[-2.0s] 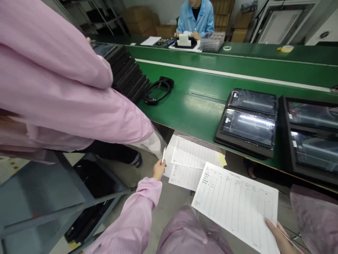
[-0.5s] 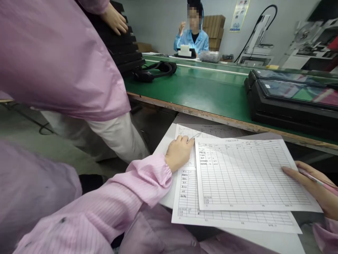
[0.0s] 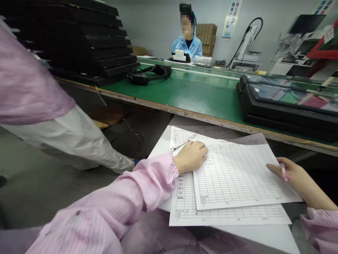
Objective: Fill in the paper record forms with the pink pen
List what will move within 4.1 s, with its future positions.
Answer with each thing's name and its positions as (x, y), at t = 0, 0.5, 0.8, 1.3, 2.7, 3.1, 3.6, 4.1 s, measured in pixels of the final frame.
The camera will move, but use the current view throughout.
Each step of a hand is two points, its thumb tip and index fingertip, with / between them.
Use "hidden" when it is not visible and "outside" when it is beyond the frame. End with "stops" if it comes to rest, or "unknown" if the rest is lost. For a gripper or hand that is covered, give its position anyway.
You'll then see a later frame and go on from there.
pink pen: (285, 172) (327, 184) (274, 200) (253, 201) (250, 202) stops
pad of paper record forms: (240, 173) (232, 171) (222, 166) stops
left hand: (207, 156)/(207, 152) (205, 167)/(208, 152) (204, 181)/(211, 162) (205, 188)/(212, 169) stops
right hand: (267, 161)/(270, 162) (292, 158)/(288, 160) (229, 187)/(224, 190) (213, 190)/(215, 201) (211, 193)/(215, 204) stops

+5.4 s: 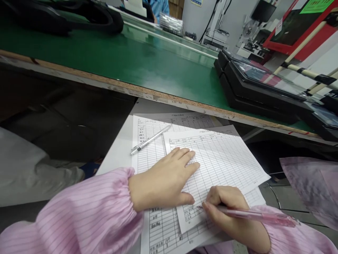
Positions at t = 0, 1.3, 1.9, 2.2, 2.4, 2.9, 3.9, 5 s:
pink pen: (248, 214) (250, 216) (253, 220) (254, 218) (254, 220) (251, 203) (256, 205) (256, 201)
right hand: (204, 201)/(217, 214) (203, 203)/(217, 216) (204, 203)/(217, 216) (205, 200)/(219, 213) (204, 201)/(218, 214) (207, 194)/(222, 207) (213, 197)/(219, 202) (212, 193)/(218, 202)

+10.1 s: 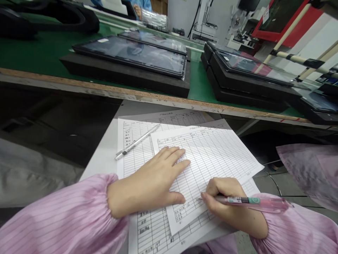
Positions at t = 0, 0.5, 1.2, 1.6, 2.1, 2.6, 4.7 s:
pink pen: (245, 202) (247, 203) (251, 195) (256, 188) (253, 185) (252, 182) (270, 155)
silver-white pen: (137, 142) (137, 142) (137, 142) (137, 142) (137, 142) (137, 142) (145, 141)
pad of paper record forms: (202, 168) (202, 168) (202, 168) (202, 168) (202, 168) (202, 168) (229, 162)
left hand: (183, 200)/(189, 165) (183, 200)/(189, 165) (183, 200)/(189, 165) (184, 199)/(190, 161) (185, 199)/(191, 162) (184, 199)/(190, 161) (143, 147)/(142, 140)
right hand: (203, 193)/(216, 204) (205, 191)/(218, 204) (209, 189)/(222, 201) (212, 176)/(224, 190) (211, 176)/(224, 189) (210, 174)/(221, 186) (279, 158)/(270, 152)

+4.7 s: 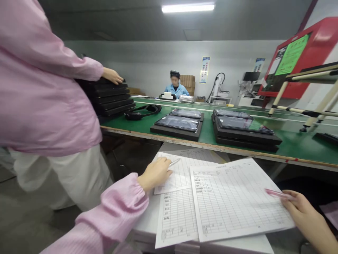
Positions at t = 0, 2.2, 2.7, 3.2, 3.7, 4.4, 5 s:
pink pen: (279, 194) hidden (321, 191) (283, 158) (212, 163) (215, 162) (271, 119)
silver-white pen: (173, 163) (167, 168) stops
pad of paper record forms: (238, 198) hidden (241, 180) (231, 189) (218, 204) (221, 202) (234, 159)
left hand: (171, 169)/(170, 165) (203, 253)/(204, 221) (199, 249)/(203, 209) outside outside/(211, 227) (193, 249)/(195, 213) (205, 177)/(205, 163)

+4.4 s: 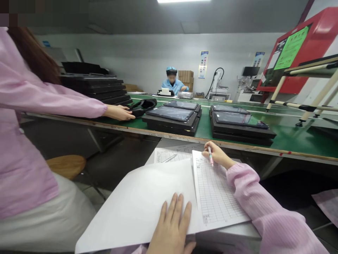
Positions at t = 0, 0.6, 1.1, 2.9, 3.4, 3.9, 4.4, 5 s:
pink pen: (210, 156) (262, 112) (252, 110) (210, 162) (200, 160) (231, 180) (226, 194) (227, 199)
pad of paper record forms: (214, 192) (224, 151) (221, 159) (202, 188) (193, 181) (190, 171) stops
left hand: (188, 236)/(190, 204) (197, 168)/(198, 156) (192, 146)/(203, 148) (204, 245)/(204, 228) (186, 225)/(187, 213) stops
right hand: (203, 153)/(206, 149) (250, 100)/(256, 102) (240, 103)/(248, 103) (198, 160)/(198, 157) (194, 156)/(192, 148) (206, 177)/(205, 181) (197, 196)/(200, 203) (197, 197)/(199, 200)

